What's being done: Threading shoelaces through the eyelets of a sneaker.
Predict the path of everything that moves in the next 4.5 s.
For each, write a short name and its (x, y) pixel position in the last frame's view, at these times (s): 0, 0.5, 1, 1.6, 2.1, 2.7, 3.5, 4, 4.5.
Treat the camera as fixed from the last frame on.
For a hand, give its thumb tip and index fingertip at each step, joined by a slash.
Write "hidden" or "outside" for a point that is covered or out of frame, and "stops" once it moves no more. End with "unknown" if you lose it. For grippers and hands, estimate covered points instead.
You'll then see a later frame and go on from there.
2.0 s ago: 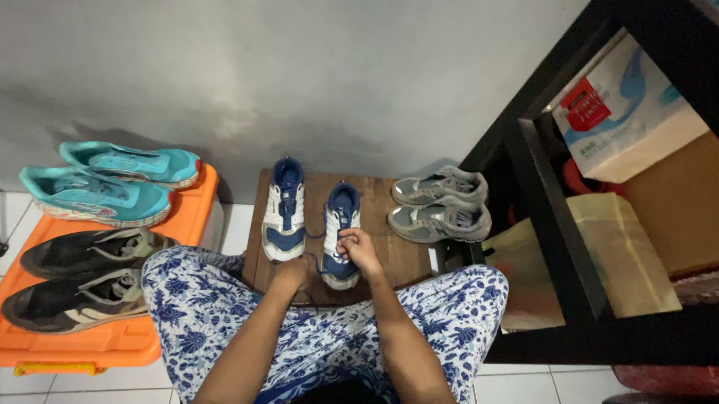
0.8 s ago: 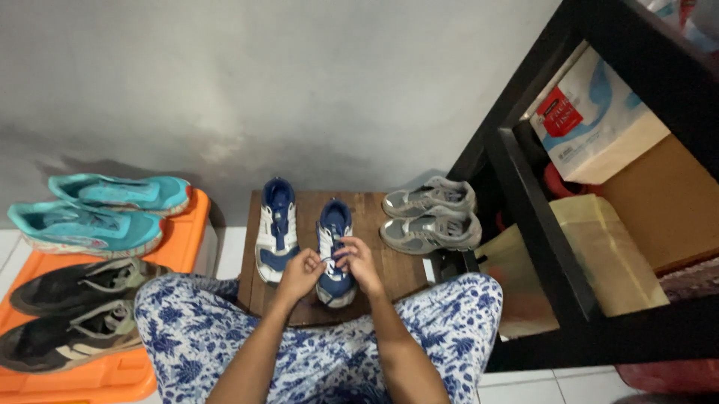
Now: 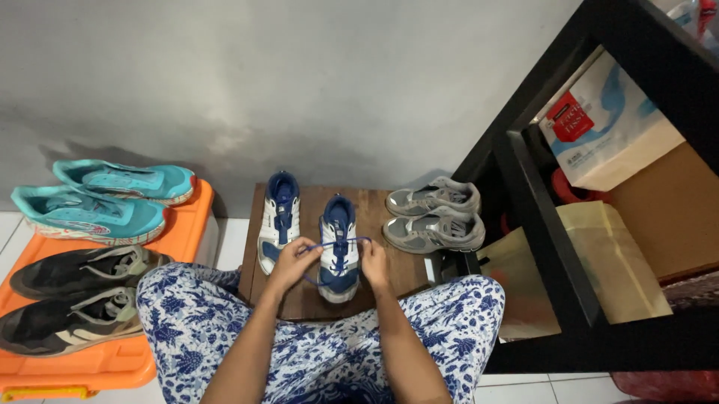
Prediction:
blue shoelace: (337, 244) (341, 254) (340, 252) (343, 252) (349, 256) (346, 253) (347, 253) (338, 245) (343, 251)
left hand: (324, 249)/(319, 247) (314, 267)/(314, 269) (330, 258)/(335, 254) (340, 253)/(347, 252) (342, 251)/(347, 252) (340, 252)/(343, 254) (342, 249)/(343, 252) (285, 224)/(290, 222) (331, 262)/(325, 249)
right hand: (368, 238)/(362, 242) (354, 253)/(353, 250) (356, 248)/(351, 250) (359, 253)/(351, 253) (352, 251)/(353, 251) (351, 249)/(351, 250) stops

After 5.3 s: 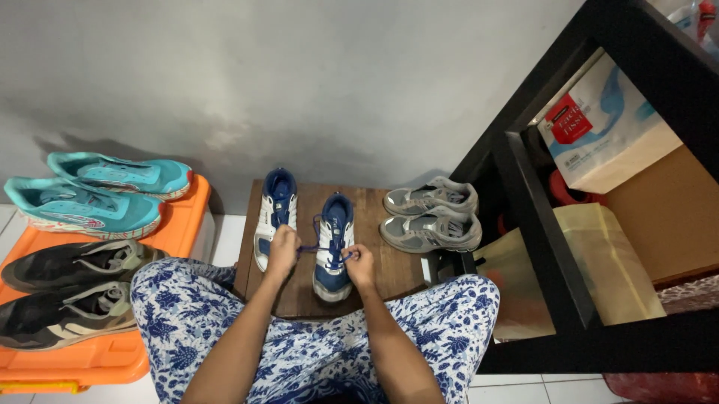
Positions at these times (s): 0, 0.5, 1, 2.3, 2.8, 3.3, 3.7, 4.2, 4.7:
blue shoelace: (333, 250) (336, 249) (328, 247) (331, 246) (319, 238) (337, 251) (340, 252) (336, 250) (332, 251)
left hand: (292, 231)/(295, 235) (321, 248)/(322, 250) (298, 233)/(302, 237) (291, 221)/(299, 231) (340, 234)/(340, 236) (322, 255)/(322, 249) (319, 260)/(322, 257) (324, 268)/(329, 254) (323, 268)/(329, 253)
right hand: (343, 250)/(346, 252) (341, 254)/(347, 252) (343, 259)/(347, 253) (346, 254)/(347, 249) (356, 225)/(346, 223) (371, 250)/(363, 246) (369, 257)/(366, 250) (354, 240)/(351, 219) (342, 237)/(347, 218)

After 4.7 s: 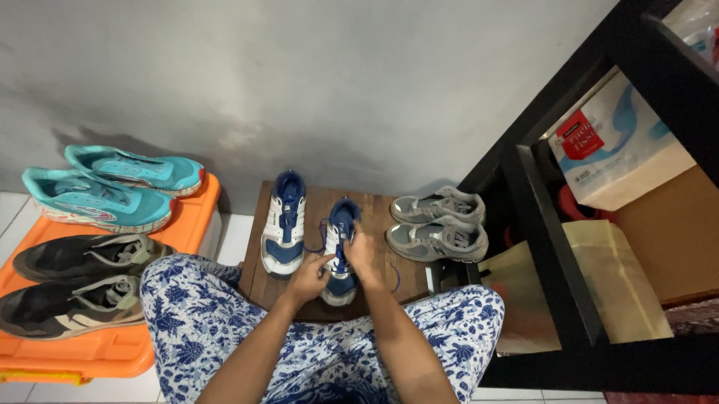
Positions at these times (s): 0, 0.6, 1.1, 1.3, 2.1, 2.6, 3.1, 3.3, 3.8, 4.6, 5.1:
left hand: (328, 271)/(335, 255) (330, 270)/(335, 255) (335, 260)/(336, 259) (340, 269)/(339, 253) (316, 258)/(317, 254) (312, 262)/(316, 260) (341, 260)/(342, 258) (342, 260)/(342, 260) (333, 251)/(337, 252) (330, 245)/(333, 240) (340, 247)/(347, 241)
right hand: (348, 240)/(354, 222) (358, 239)/(356, 239) (350, 238)/(346, 238) (332, 242)/(333, 244) (393, 235)/(406, 232) (372, 242)/(370, 234) (340, 251)/(337, 235) (339, 250)/(335, 241) (350, 245)/(348, 240) (364, 250)/(359, 246) (362, 247)/(359, 246)

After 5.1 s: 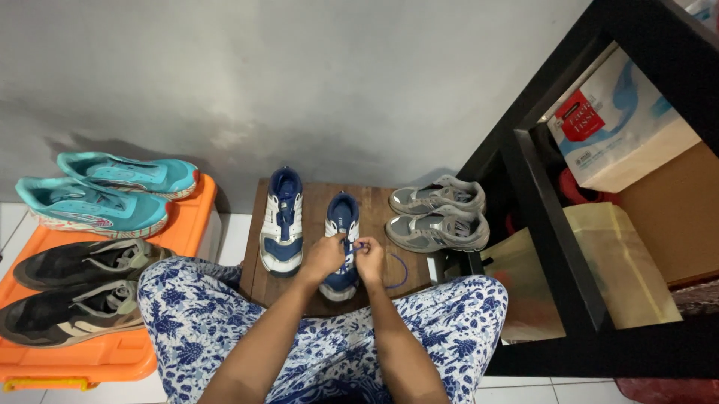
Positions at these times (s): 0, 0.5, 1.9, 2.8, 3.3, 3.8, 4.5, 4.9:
left hand: (338, 244)/(345, 237) (342, 243)/(348, 240) (346, 243)/(347, 245) (304, 229)/(309, 226) (274, 216)/(274, 220) (323, 260)/(319, 261) (320, 241)/(323, 250) (283, 222)/(289, 228)
right hand: (361, 243)/(358, 242) (355, 240)/(354, 242) (353, 244)/(352, 245) (351, 245)/(351, 245) (351, 247)/(352, 244) stops

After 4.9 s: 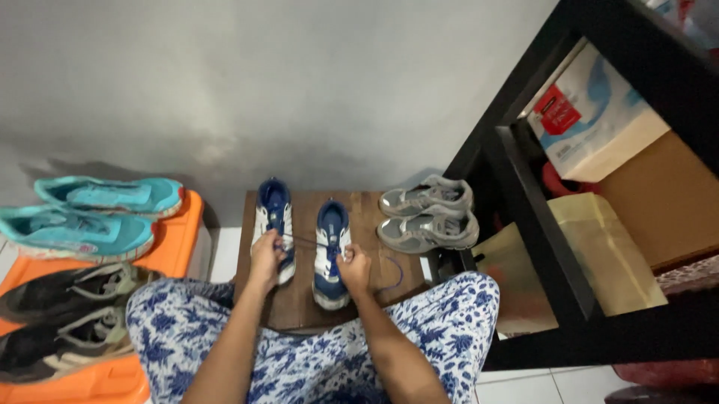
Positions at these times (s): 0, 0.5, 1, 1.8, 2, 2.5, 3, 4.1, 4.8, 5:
blue shoelace: (330, 251) (328, 246) (330, 248) (357, 251) (359, 247) (376, 255) (333, 250) stops
left hand: (274, 230)/(280, 236) (268, 223)/(272, 230) (286, 203)/(290, 210) (398, 220)/(395, 227) (395, 224)/(395, 217) (388, 220)/(395, 221) (309, 263)/(316, 258) (315, 255)/(318, 254) (297, 245)/(292, 249) (310, 254)/(306, 254)
right hand: (341, 254)/(346, 247) (340, 252)/(343, 246) (340, 249)/(343, 242) (353, 250)/(348, 245) (350, 251)/(345, 249) (347, 253)/(344, 250) (336, 260)/(338, 261) (344, 247)/(345, 241) (355, 255)/(352, 259) (350, 251)/(354, 233)

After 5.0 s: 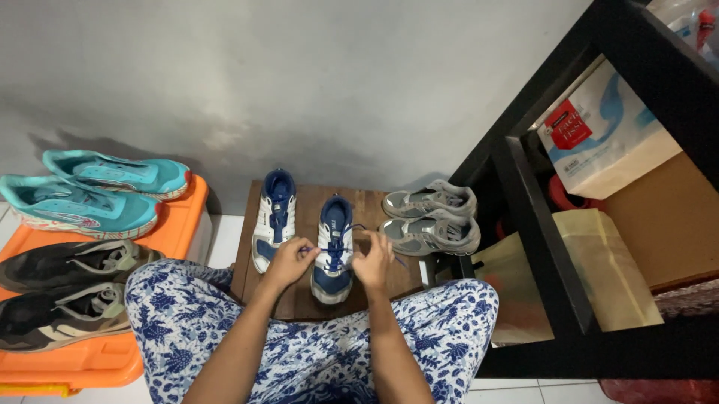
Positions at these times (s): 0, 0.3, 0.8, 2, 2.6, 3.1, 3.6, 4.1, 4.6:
right hand: (358, 252)/(362, 235) (321, 259)/(317, 253) (368, 254)/(367, 261) (342, 264)/(341, 264) (346, 266)/(347, 265) (338, 255)/(338, 250) (332, 256)/(331, 248) stops

